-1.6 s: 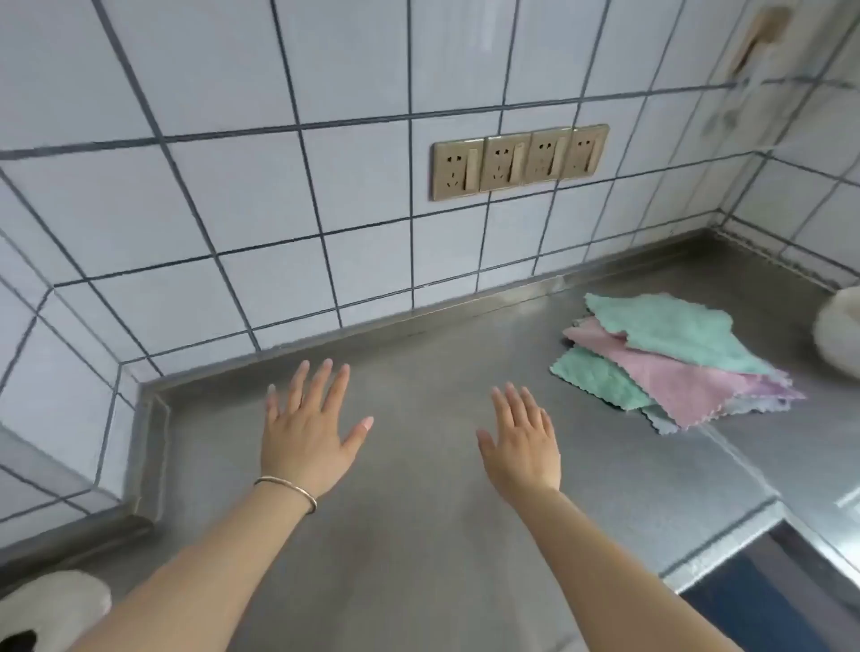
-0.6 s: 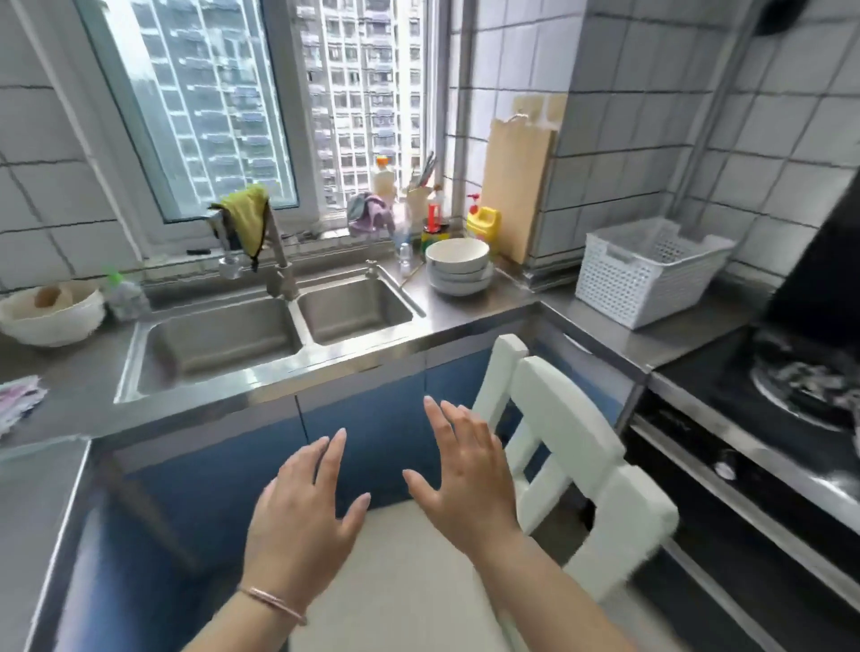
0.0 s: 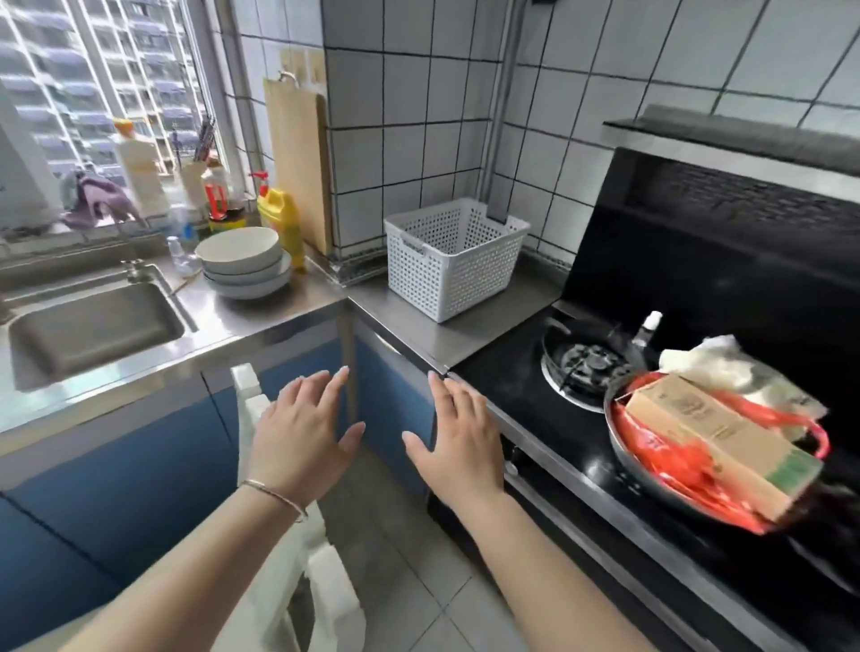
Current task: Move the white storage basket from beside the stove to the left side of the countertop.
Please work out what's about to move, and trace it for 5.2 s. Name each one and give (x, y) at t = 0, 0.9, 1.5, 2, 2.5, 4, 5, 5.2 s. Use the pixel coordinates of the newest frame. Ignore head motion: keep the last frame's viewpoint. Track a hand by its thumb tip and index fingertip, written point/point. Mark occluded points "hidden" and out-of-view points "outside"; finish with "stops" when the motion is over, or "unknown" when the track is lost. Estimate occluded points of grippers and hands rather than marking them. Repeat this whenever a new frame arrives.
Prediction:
white perforated storage basket: (454, 258) (454, 258) (450, 267) (448, 279) (458, 263) hidden hidden hidden
left hand: (365, 421)/(342, 365) (450, 263)/(437, 254) (410, 225)/(408, 249) (401, 229)/(410, 240) (391, 201)/(401, 217) unknown
right hand: (404, 429)/(434, 369) (509, 263)/(514, 247) (499, 216)/(502, 213) (499, 211)/(509, 225) (530, 197)/(536, 215) unknown

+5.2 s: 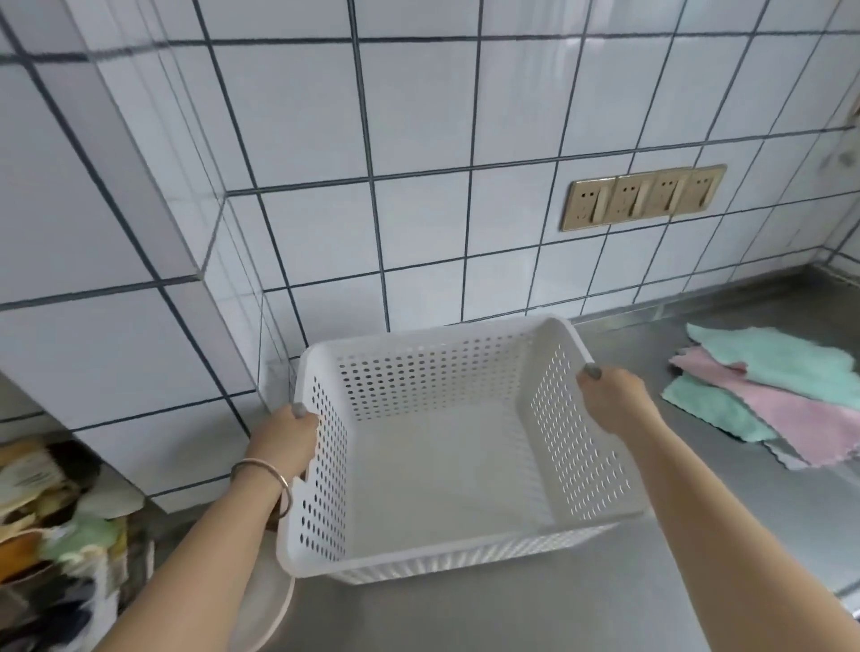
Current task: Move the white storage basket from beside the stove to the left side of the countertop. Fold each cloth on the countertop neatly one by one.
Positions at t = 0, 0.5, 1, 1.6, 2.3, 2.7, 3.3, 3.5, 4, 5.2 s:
white perforated storage basket: (454, 450) (426, 394) (414, 395) (388, 397) stops
green and pink cloth: (782, 360) (782, 360) (782, 360) (782, 360) (835, 300) outside (813, 321) (791, 418) (782, 559) (732, 535)
left hand: (308, 417)/(314, 433) (295, 375)/(298, 388) (297, 365)/(307, 384) (680, 297)/(657, 288) (731, 376)/(731, 346) (734, 315)/(744, 309) (622, 314)/(618, 293) (610, 417)/(612, 393) (625, 561)/(625, 526) (560, 485)/(549, 492)
right hand: (595, 369)/(591, 398) (532, 314)/(526, 325) (511, 310)/(506, 319) (700, 356)/(693, 349) (774, 360)/(767, 356) (757, 320)/(751, 318) (747, 290)/(725, 279) (727, 373)/(708, 366) (743, 504)/(707, 488) (701, 445)/(695, 455)

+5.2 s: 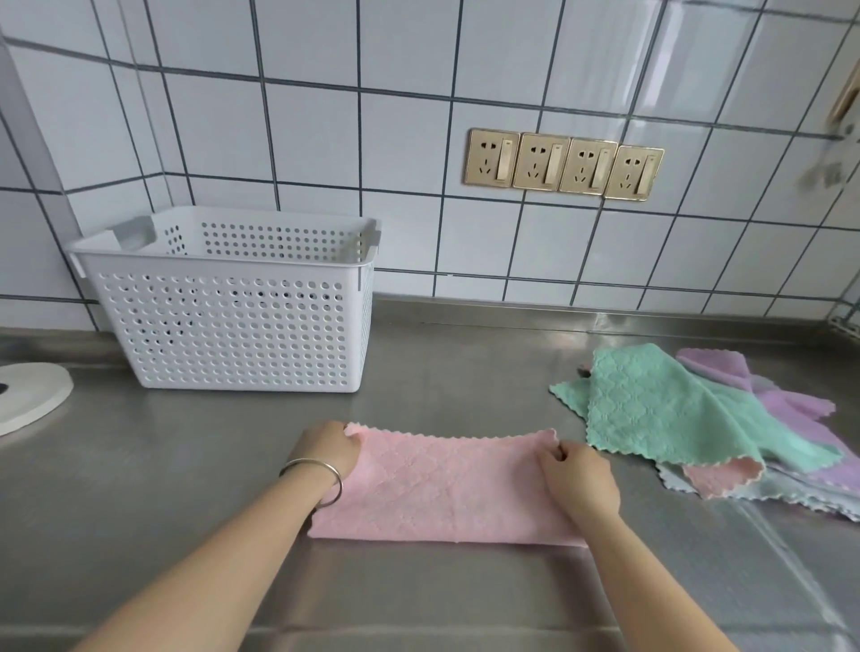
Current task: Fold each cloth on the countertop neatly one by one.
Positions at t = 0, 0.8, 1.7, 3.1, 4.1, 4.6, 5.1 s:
green and pink cloth: (450, 487) (447, 488) (393, 470) (420, 413) (427, 350) stops
green and pink cloth: (665, 414) (665, 414) (665, 414) (665, 414) (665, 414) (674, 400) (536, 369)
left hand: (352, 429)/(348, 442) (482, 515)/(469, 454) (384, 415)/(393, 420) (420, 457)/(411, 415) (533, 386)/(541, 361) (617, 451)/(624, 424) (478, 317)/(495, 327)
right hand: (551, 444)/(548, 462) (543, 488)/(583, 471) (439, 505)/(424, 441) (429, 461)/(429, 419) (561, 425)/(551, 406) (643, 435)/(640, 427) (666, 382)/(652, 364)

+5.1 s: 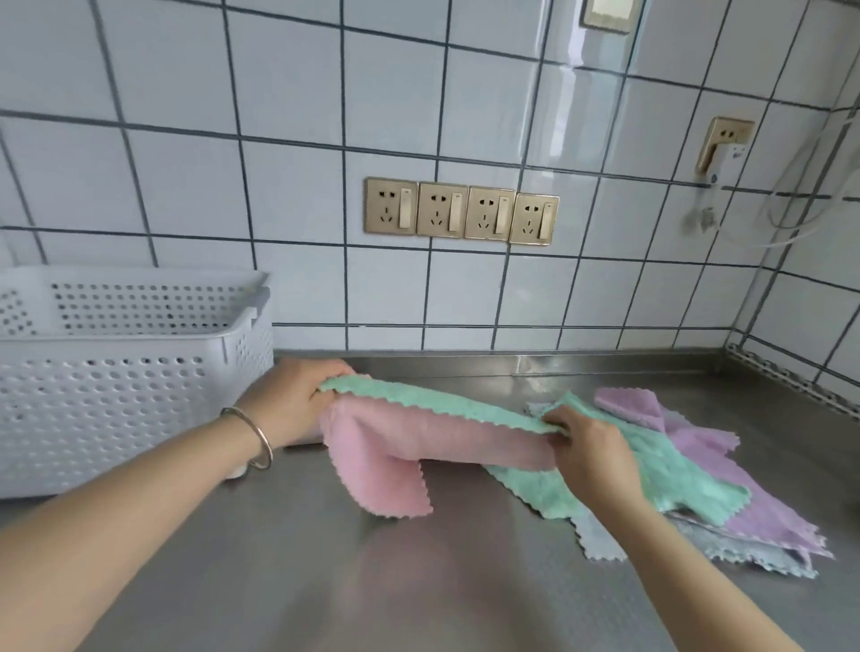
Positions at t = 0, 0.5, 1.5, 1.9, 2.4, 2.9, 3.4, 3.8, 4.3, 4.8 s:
green and pink cloth: (423, 430) (347, 344) outside (363, 597) (360, 601) (357, 606) (305, 626) (272, 633) (270, 627) (245, 623)
left hand: (343, 383)/(365, 391) (188, 289)/(223, 262) outside (227, 554)/(217, 569) (238, 543)/(215, 527) (399, 645)/(390, 547) (363, 532)/(354, 555) (319, 544)/(311, 587) (299, 543)/(287, 559) (225, 533)/(215, 544)
right hand: (556, 432)/(541, 412) (483, 303)/(466, 285) outside (479, 524)/(486, 540) (474, 515)/(495, 517) (467, 641)/(513, 596) (334, 645)/(318, 649) outside outside outside/(287, 631)

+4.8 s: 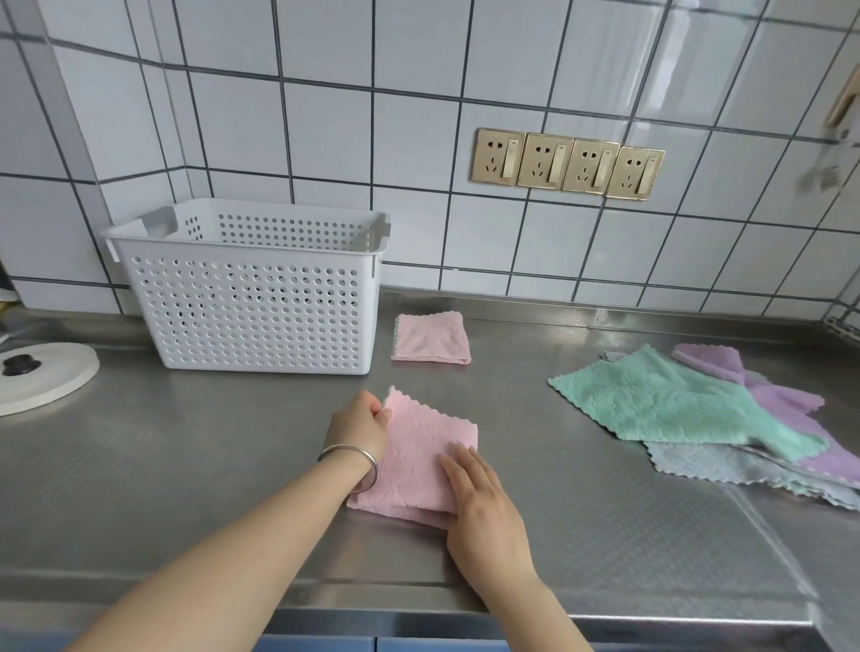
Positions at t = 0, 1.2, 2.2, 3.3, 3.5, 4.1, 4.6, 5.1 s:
green and pink cloth: (419, 457) (492, 432) (510, 333) (510, 343) stops
green and pink cloth: (672, 401) (672, 401) (672, 401) (744, 449) (727, 474) (478, 354) (462, 398) (458, 444)
left hand: (387, 407)/(381, 413) (502, 474)/(489, 420) (515, 357)/(507, 328) (662, 406)/(646, 398) (618, 378)/(618, 372) (432, 243)/(423, 252) (388, 429)/(401, 428) (404, 516)/(413, 520)
right hand: (452, 540)/(434, 479) (495, 466)/(497, 455) (514, 356)/(527, 332) (652, 387)/(660, 389) (658, 416)/(657, 395) (587, 273)/(573, 269) (554, 412)/(552, 421) (574, 481)/(573, 472)

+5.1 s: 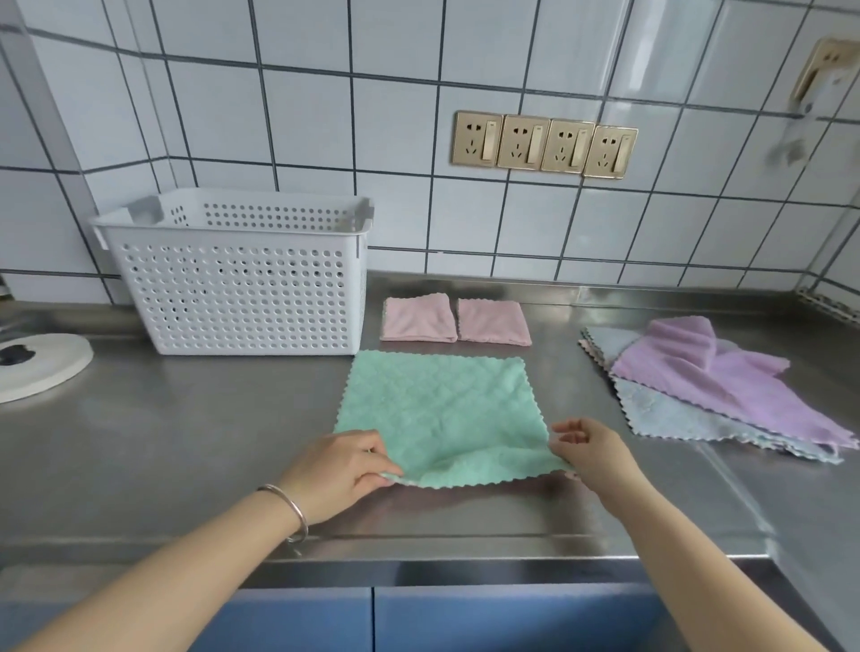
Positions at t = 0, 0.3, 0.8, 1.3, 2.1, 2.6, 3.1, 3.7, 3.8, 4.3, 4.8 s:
green and pink cloth: (443, 417) (450, 434) (450, 426) (462, 470) (455, 449) (452, 438) (449, 440) (400, 418) (402, 428) (399, 427) (388, 436)
left hand: (391, 478)/(400, 482) (389, 494)/(404, 481) (373, 461)/(379, 474) (388, 438)/(373, 448) (378, 386)/(372, 386) (481, 455)/(481, 406) (484, 390)/(478, 400) (392, 375)/(390, 384) (379, 391)/(357, 374) (372, 389)/(369, 401) (346, 404)/(342, 405)
right hand: (552, 443)/(551, 435) (566, 463)/(577, 451) (551, 461)/(533, 458) (570, 470)/(565, 478) (539, 406)/(542, 416) (535, 444)/(577, 418) (535, 440)/(533, 429) (433, 451)/(410, 400) (417, 481)/(404, 428) (427, 445)/(401, 414) (428, 469)/(391, 452)

